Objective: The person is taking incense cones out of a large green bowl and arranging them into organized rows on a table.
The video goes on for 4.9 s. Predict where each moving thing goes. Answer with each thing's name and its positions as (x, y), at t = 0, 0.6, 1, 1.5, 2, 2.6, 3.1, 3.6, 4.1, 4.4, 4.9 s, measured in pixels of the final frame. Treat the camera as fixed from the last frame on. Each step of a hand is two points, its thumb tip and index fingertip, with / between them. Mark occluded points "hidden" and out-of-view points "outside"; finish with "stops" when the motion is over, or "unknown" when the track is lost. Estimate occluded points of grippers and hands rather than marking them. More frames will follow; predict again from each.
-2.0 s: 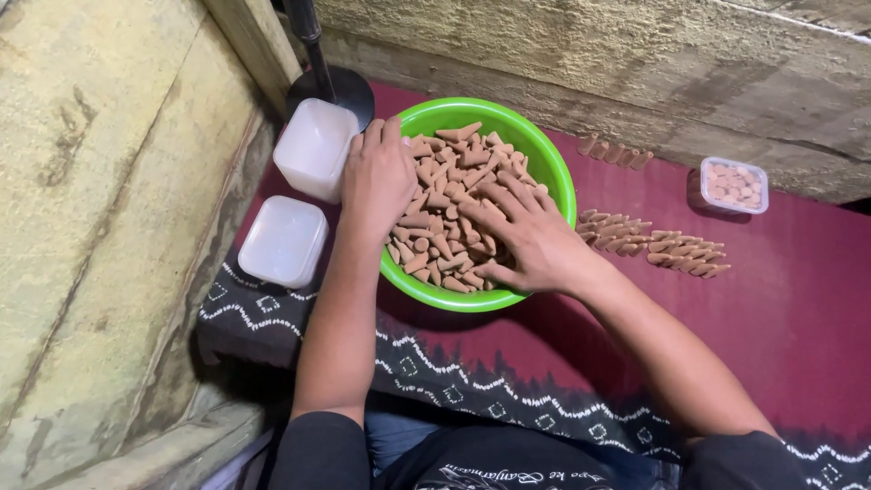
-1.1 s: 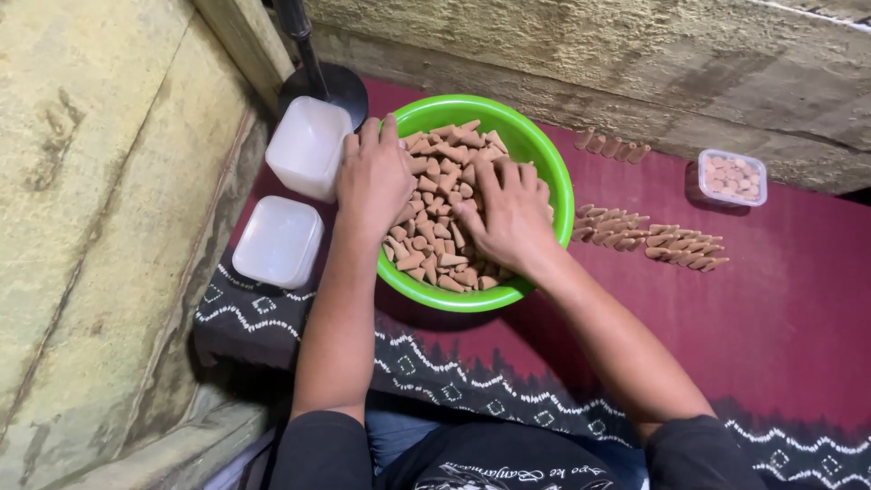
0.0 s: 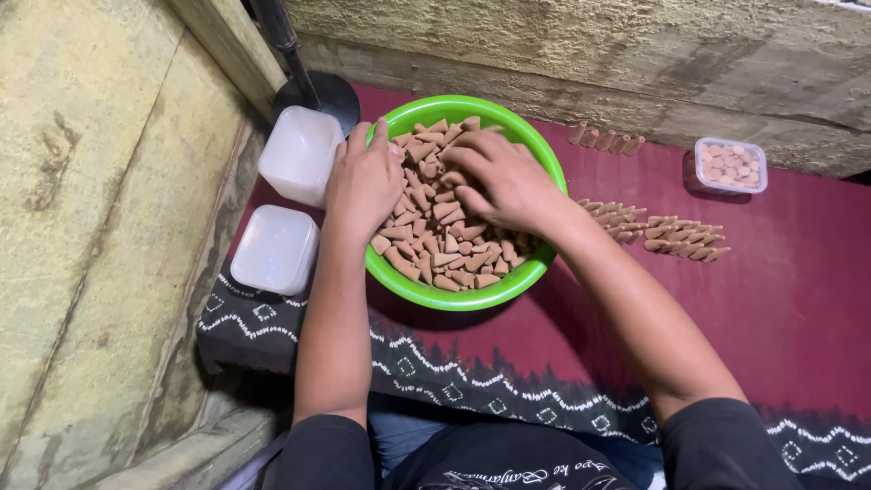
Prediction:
right hand: (457, 192)/(443, 156) (434, 277)/(432, 207) (410, 218)/(395, 179) (456, 212)/(460, 181) (443, 169)/(453, 149) (436, 255)/(425, 225) (436, 245)/(413, 215) (442, 290)/(409, 235) (430, 186)/(429, 170) (476, 199)/(483, 158) (430, 258)/(410, 221)

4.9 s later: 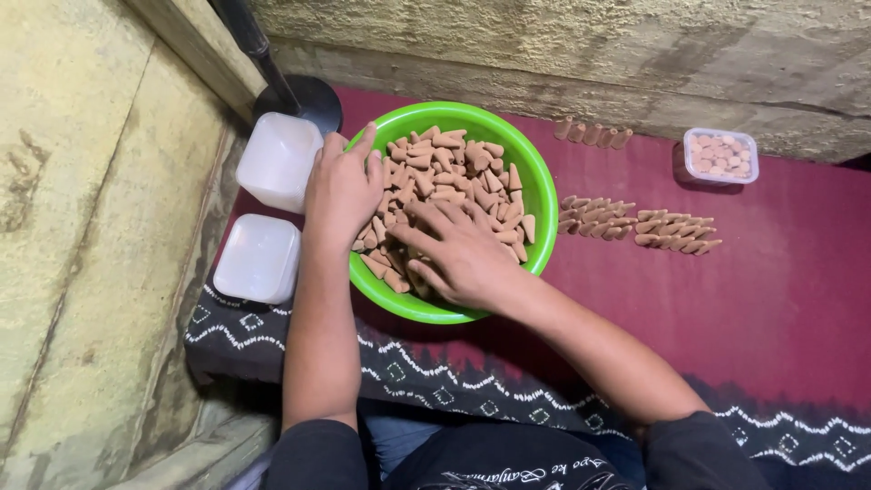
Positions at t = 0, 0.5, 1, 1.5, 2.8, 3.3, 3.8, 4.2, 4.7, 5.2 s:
left hand: (374, 158)/(371, 127) (390, 159)/(387, 134) (505, 228)/(502, 192) (468, 292)/(475, 227) (473, 252)/(442, 195) (424, 210)/(405, 169) (448, 221)/(422, 207) (489, 239)/(486, 196) (429, 213)/(448, 186) (506, 203)/(496, 172)
right hand: (413, 264)/(391, 227) (507, 144)/(498, 113) stops

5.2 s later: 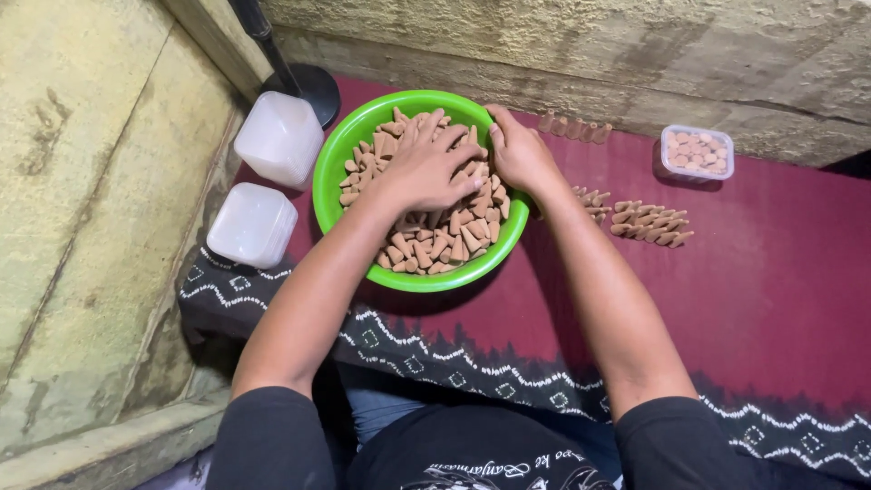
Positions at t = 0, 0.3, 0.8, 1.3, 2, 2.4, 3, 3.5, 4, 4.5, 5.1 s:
left hand: (483, 184)/(477, 157) (436, 223)/(442, 204) (460, 173)/(465, 148) (461, 231)/(464, 199) (435, 248)/(446, 204) (457, 182)/(456, 154) (429, 199)/(413, 165) (444, 231)/(452, 195) (447, 244)/(440, 182) (456, 240)/(468, 201) (471, 163)/(471, 138)

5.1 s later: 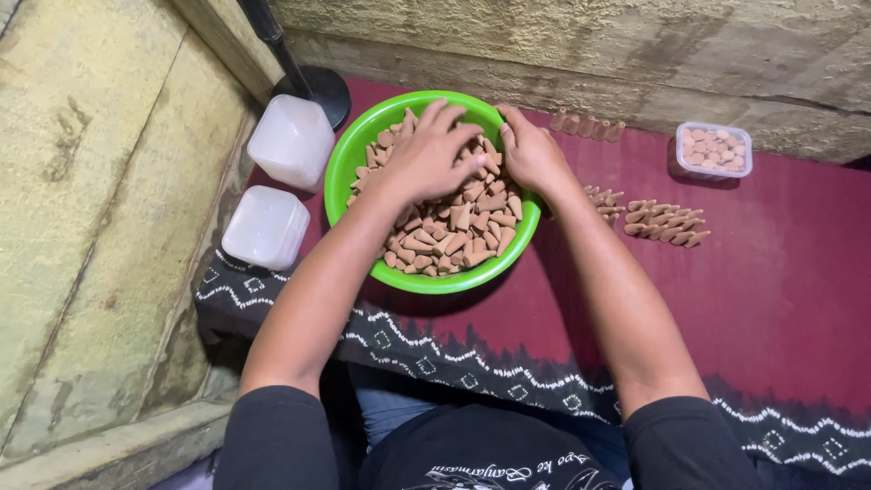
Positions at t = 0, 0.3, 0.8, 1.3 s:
left hand: (481, 163)/(481, 138) (483, 218)/(477, 181) (423, 259)/(439, 214) (428, 213)/(447, 157)

